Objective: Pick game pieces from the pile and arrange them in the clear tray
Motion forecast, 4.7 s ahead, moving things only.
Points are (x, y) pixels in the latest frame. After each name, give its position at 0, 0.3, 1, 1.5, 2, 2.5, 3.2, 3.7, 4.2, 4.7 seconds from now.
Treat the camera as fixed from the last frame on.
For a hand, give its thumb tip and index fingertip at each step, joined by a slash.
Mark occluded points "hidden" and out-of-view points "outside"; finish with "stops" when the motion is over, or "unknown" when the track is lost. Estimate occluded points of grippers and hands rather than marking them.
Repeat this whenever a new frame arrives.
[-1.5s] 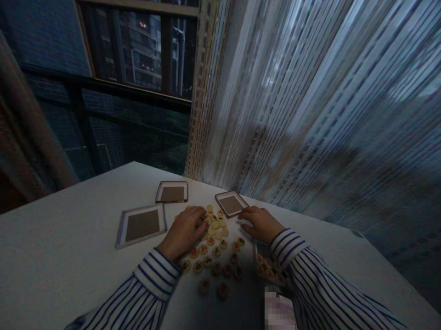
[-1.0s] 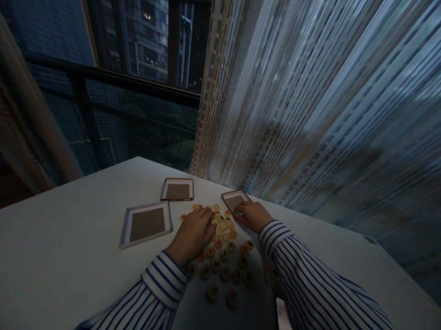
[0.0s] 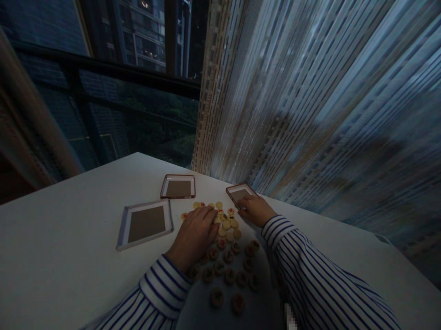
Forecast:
round wooden game piece with red character: (231, 212) (232, 212) (235, 205) (236, 222) (247, 237) (274, 259) (305, 265) (308, 263) (304, 258) (302, 253)
left hand: (216, 223)/(219, 215) (215, 223)/(219, 215) (215, 217)/(220, 212) (232, 221)/(233, 220) (246, 239)/(244, 228) (279, 268)/(271, 253) (318, 275)/(304, 260) (291, 272)/(289, 261) (281, 287)/(282, 269) (281, 286)/(282, 271)
right hand: (240, 211)/(236, 207) (236, 215)/(228, 208) (236, 208)/(233, 204) (238, 229)/(231, 217) (251, 246)/(246, 233) (282, 272)/(276, 256) (311, 280)/(306, 262) (314, 273)/(309, 259) (308, 268)/(301, 256) (308, 261)/(299, 249)

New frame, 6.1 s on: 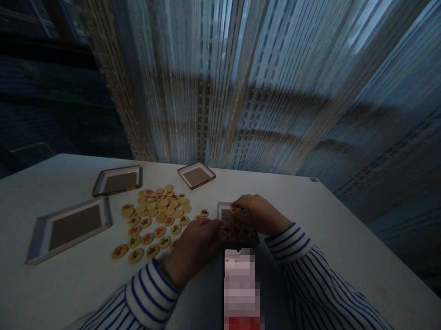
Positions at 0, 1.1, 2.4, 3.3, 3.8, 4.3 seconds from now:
right hand: (234, 213)/(231, 209) (230, 215)/(230, 215) (233, 219)/(229, 219) stops

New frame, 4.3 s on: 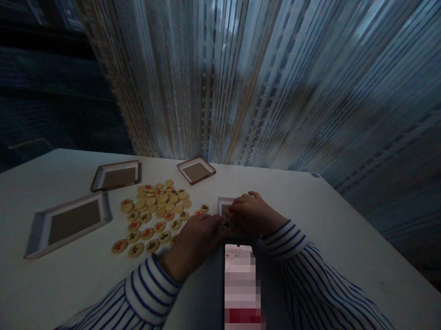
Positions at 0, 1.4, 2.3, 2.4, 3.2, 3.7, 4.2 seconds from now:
left hand: (222, 231)/(225, 222) (220, 235)/(223, 221) (216, 225)/(218, 217) (213, 221)/(215, 219) (172, 229)/(175, 226) (175, 246)/(173, 258) (174, 248)/(160, 271)
right hand: (236, 216)/(230, 214) (252, 202)/(252, 205) (248, 195)/(247, 195) (246, 195)/(244, 194) (242, 234)/(236, 235) (232, 248)/(237, 260) (232, 249)/(236, 259)

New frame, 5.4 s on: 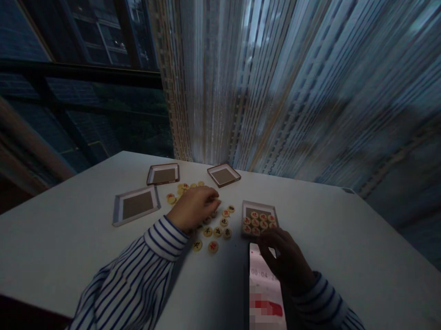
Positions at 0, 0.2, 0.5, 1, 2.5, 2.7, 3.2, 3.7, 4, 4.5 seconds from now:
round wooden game piece with red character: (213, 247) (213, 247) (213, 246) (214, 245) (226, 223) (226, 221) (232, 220) (242, 206) (243, 209) (242, 204)
left hand: (219, 201)/(218, 200) (224, 211)/(220, 211) (216, 248)/(218, 238) (209, 256)/(220, 238) (229, 229)/(230, 215) (229, 227)/(233, 213) (238, 229)/(237, 213) (247, 209)/(242, 199) (248, 213)/(245, 205) (246, 208)/(244, 200)
right hand: (261, 240)/(259, 243) (263, 239)/(262, 242) (264, 241)/(261, 243) (256, 248)/(252, 244) (255, 250)/(251, 246) (256, 250)/(251, 246) (261, 243)/(257, 243) (277, 232)/(273, 231) (275, 214)/(270, 214) (247, 211)/(242, 204)

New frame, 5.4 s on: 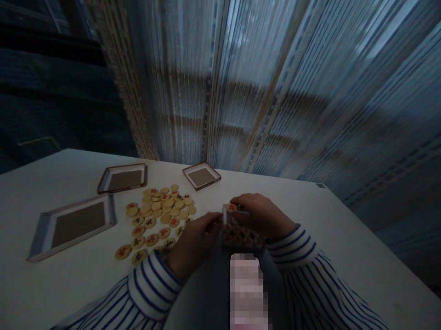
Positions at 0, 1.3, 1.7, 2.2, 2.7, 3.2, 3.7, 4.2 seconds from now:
round wooden game piece with red character: (232, 208) (229, 214) (228, 216) stops
left hand: (221, 224)/(225, 217) (225, 240)/(231, 227) (225, 240)/(230, 227) (226, 240)/(230, 227) (226, 240)/(230, 227) (225, 240)/(231, 228) (224, 241)/(227, 226) (216, 229)/(218, 217)
right hand: (235, 213)/(230, 205) (229, 215)/(232, 215) (228, 217)/(231, 216) (229, 217)/(229, 217) (229, 219)/(230, 219) (230, 220)/(230, 219) (237, 201)/(236, 202) (239, 199)/(236, 199)

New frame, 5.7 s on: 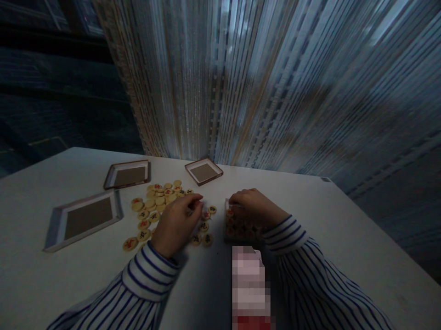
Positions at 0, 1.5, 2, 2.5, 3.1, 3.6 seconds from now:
round wooden game piece with red character: (206, 215) (205, 214) (206, 214) (210, 207) (216, 209) (218, 209)
left hand: (202, 204)/(203, 199) (208, 216)/(207, 207) (208, 214)/(208, 206) (212, 208)/(210, 199) (220, 211)/(214, 206) (224, 215)/(215, 208)
right hand: (233, 207)/(230, 206) (229, 205)/(226, 204) (229, 205)/(227, 204) (228, 205)/(225, 203) (222, 206)/(219, 206) (223, 208)/(219, 207)

